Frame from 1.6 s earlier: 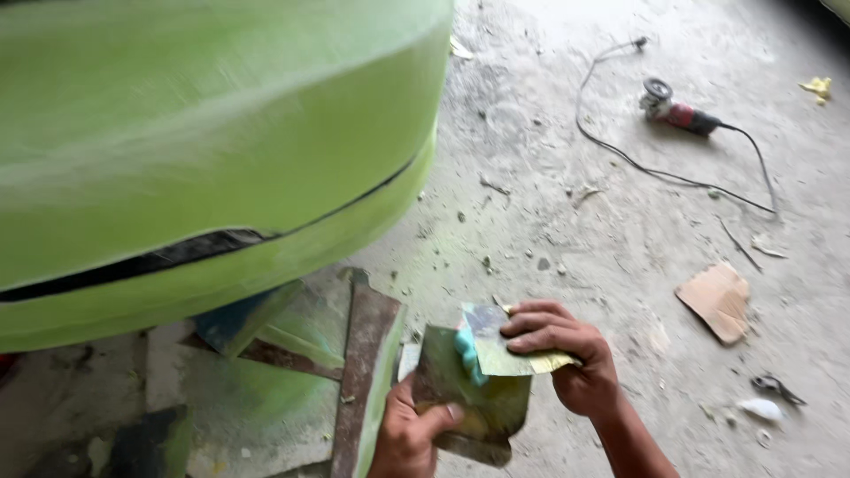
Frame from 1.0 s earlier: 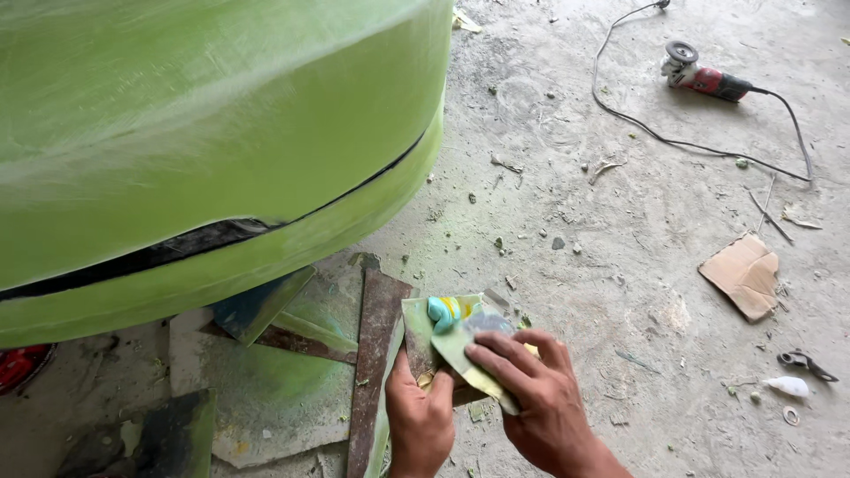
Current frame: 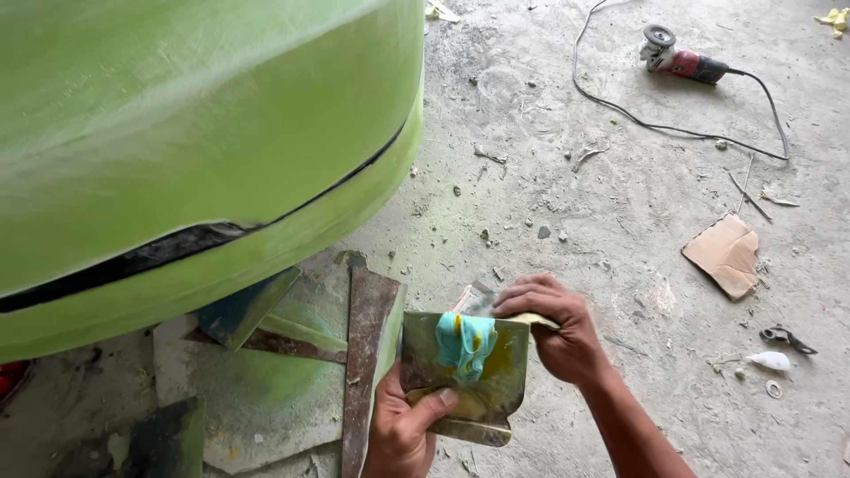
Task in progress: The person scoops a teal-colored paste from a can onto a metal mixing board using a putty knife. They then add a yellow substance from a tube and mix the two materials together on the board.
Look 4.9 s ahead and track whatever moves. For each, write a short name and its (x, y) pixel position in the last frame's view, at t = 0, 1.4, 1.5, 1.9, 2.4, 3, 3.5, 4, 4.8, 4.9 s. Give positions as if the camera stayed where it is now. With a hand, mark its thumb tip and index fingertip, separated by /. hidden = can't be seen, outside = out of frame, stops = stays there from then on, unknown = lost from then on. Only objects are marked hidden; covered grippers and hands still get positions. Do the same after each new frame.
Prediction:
dark metal mixing board: (464, 374) (466, 376) (449, 358) (420, 339) (426, 349) (457, 371) (448, 374) (442, 355) (447, 369) (451, 370)
paint-stained putty knife: (518, 319) (503, 315) (512, 300) (471, 345) (471, 343) (514, 316) (527, 317) (506, 333) (503, 340) (504, 327)
left hand: (451, 391)/(440, 338) (454, 395)/(453, 353) (449, 383)/(443, 342) (426, 358)/(418, 319) (431, 364)/(418, 333) (449, 389)/(441, 342) (435, 391)/(430, 346) (448, 376)/(437, 339) (447, 384)/(433, 329) (445, 388)/(420, 325)
right hand: (508, 312)/(495, 315) (513, 302)/(490, 309) (517, 297)/(499, 294) (493, 358)/(461, 334) (498, 346)/(469, 328) (519, 310)/(498, 311) (538, 322)/(532, 325) (506, 330)/(510, 323) (522, 345)/(505, 345) (518, 332)/(504, 335)

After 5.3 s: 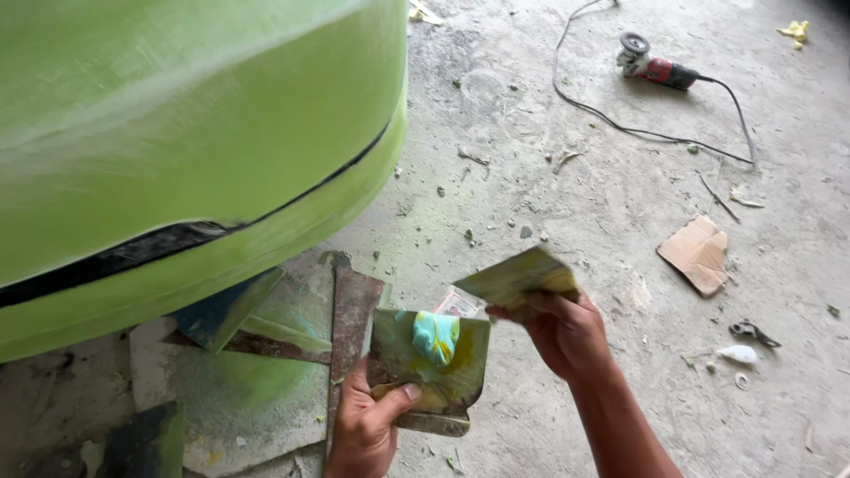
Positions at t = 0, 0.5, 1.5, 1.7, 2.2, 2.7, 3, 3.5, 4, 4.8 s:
dark metal mixing board: (428, 368) (429, 364) (485, 365) (488, 374) (462, 378) (435, 364) (441, 375) (445, 376) (443, 383) (495, 378)
paint-stained putty knife: (519, 280) (527, 305) (557, 345) (541, 326) (540, 286) (541, 308) (556, 319) (550, 337) (557, 341) (581, 373)
left hand: (415, 389)/(405, 341) (418, 383)/(410, 340) (474, 377)/(498, 347) (478, 385)/(487, 346) (450, 393)/(449, 360) (422, 379)/(418, 339) (429, 389)/(424, 344) (432, 388)/(423, 345) (425, 394)/(422, 353) (477, 389)/(492, 373)
right hand: (530, 295)/(524, 270) (537, 323)/(526, 305) (543, 326)/(528, 305) (532, 309)/(527, 287) (554, 281)/(580, 243) (551, 318)/(549, 299) (567, 332)/(563, 313) (567, 351)/(567, 324) (569, 352)/(571, 331) (568, 361)/(526, 331)

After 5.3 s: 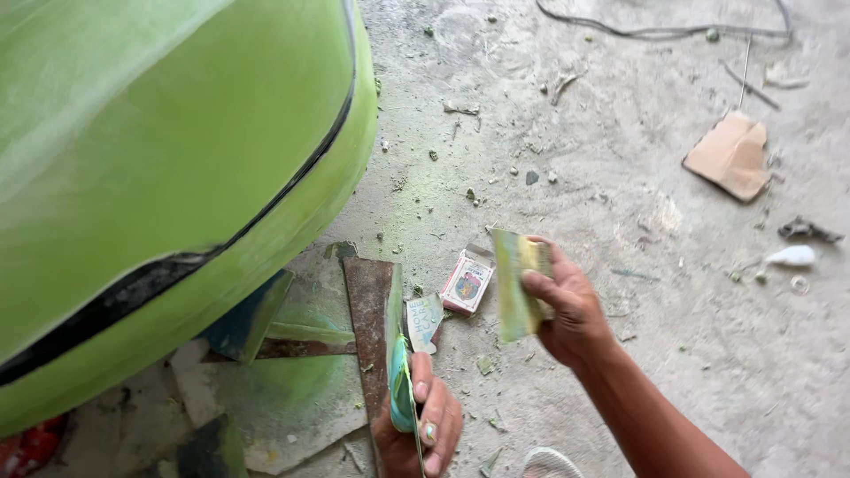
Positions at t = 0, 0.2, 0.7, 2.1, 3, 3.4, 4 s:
dark metal mixing board: (408, 401) (422, 401) (431, 422) (417, 359) (425, 380) (317, 412) (343, 343)
paint-stained putty knife: (519, 283) (460, 288) (450, 336) (492, 416) (480, 406) (490, 426) (468, 384)
left hand: (394, 399)/(420, 397) (427, 414)/(439, 402) (420, 408)/(453, 411) (393, 357)/(402, 326) (392, 364)/(407, 333) (331, 394)/(341, 403) (318, 365)/(320, 336)
right hand: (524, 280)/(520, 242) (471, 281)/(474, 249) (462, 318)/(461, 274) (485, 398)/(445, 339) (481, 388)/(431, 315) (486, 417)/(466, 379) (473, 364)/(474, 335)

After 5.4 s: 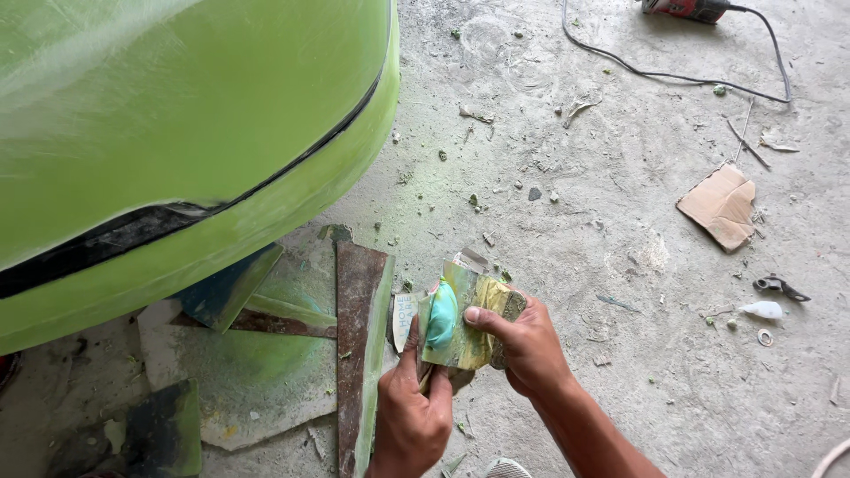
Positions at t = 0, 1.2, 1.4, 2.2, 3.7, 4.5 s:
dark metal mixing board: (436, 356) (405, 324) (406, 322) (411, 329) (425, 350) (432, 352)
paint-stained putty knife: (467, 320) (492, 315) (453, 330) (458, 327) (526, 326) (542, 320)
left hand: (443, 367)/(416, 314) (404, 340)/(397, 311) (417, 345)/(409, 305) (413, 345)/(405, 319) (407, 367)/(401, 317) (412, 368)/(410, 325)
right hand: (465, 313)/(467, 298) (505, 318)/(485, 290) (472, 353)/(438, 318) (477, 335)/(449, 319) (516, 325)/(496, 318) (528, 319)/(511, 314)

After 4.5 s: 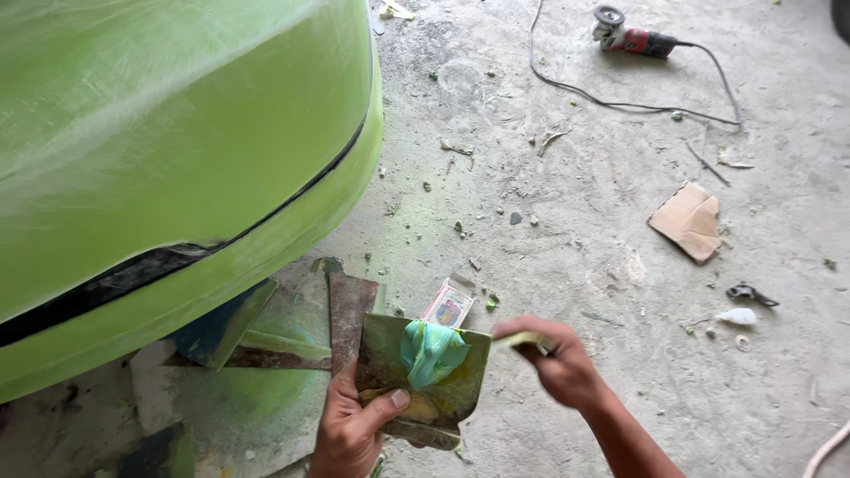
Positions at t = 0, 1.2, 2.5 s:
dark metal mixing board: (421, 377) (455, 374) (410, 359)
paint-stained putty knife: (523, 341) (524, 300) (540, 320)
left hand: (402, 394)/(399, 352) (438, 392)/(450, 361) (403, 380)/(388, 340)
right hand: (510, 341)/(494, 336) (535, 296)/(551, 258) (551, 320)/(546, 310)

